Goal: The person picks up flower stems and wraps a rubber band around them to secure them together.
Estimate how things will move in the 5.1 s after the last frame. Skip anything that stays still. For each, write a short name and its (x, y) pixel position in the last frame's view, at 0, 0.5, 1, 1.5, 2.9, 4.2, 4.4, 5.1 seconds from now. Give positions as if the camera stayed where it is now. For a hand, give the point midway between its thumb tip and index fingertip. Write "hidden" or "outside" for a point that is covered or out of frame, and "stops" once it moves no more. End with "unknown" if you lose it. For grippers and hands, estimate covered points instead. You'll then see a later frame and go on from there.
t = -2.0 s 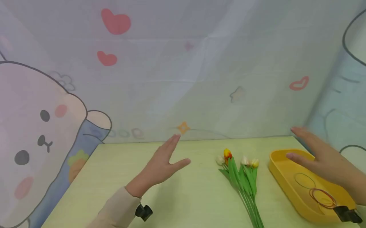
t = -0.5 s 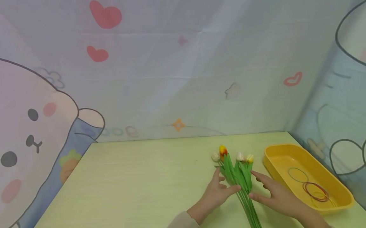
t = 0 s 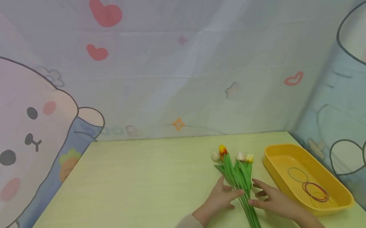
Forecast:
bunch of artificial tulips: (240, 184) (240, 184) (240, 184) (238, 184) (229, 170) (217, 161) (216, 161) (212, 163)
left hand: (229, 178) (233, 183) (241, 189) (241, 192) (233, 175) (225, 165) (224, 163) (220, 163)
right hand: (246, 184) (247, 190) (243, 193) (239, 194) (232, 181) (229, 183) (230, 183) (226, 184)

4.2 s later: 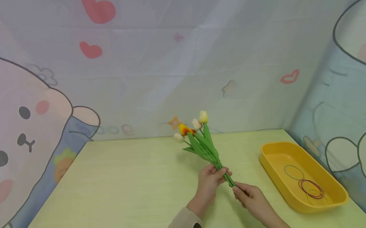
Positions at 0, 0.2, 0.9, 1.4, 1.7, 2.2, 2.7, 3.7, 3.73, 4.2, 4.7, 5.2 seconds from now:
right hand: (226, 181) (227, 181) (222, 183) (222, 183) (227, 180) (258, 163) (289, 159) (291, 174) stops

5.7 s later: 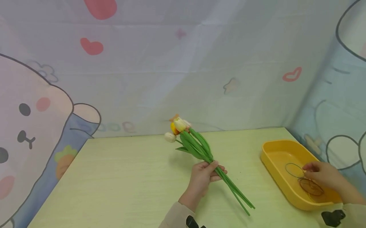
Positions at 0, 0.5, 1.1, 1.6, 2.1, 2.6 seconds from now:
red rubber band: (310, 186) (291, 172) (289, 169) (289, 170) (293, 169) (291, 171)
right hand: (295, 167) (287, 160) (284, 158) (283, 158) (288, 156) (286, 161)

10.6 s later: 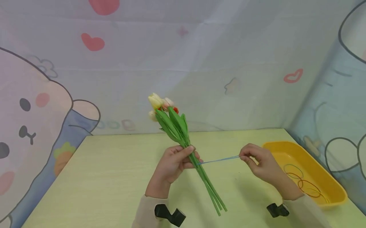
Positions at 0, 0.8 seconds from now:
bunch of artificial tulips: (185, 144) (175, 140)
blue rubber band: (218, 160) (197, 165)
left hand: (193, 149) (187, 141)
right hand: (233, 157) (191, 180)

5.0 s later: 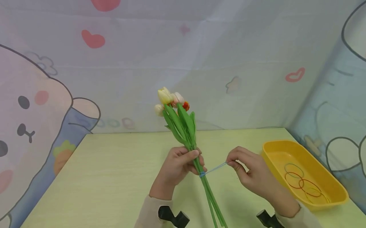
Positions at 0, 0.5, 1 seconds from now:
bunch of artificial tulips: (191, 146) (187, 142) (180, 142)
blue rubber band: (211, 170) (205, 164) (205, 159)
left hand: (199, 153) (195, 145) (192, 142)
right hand: (222, 161) (211, 169) (198, 173)

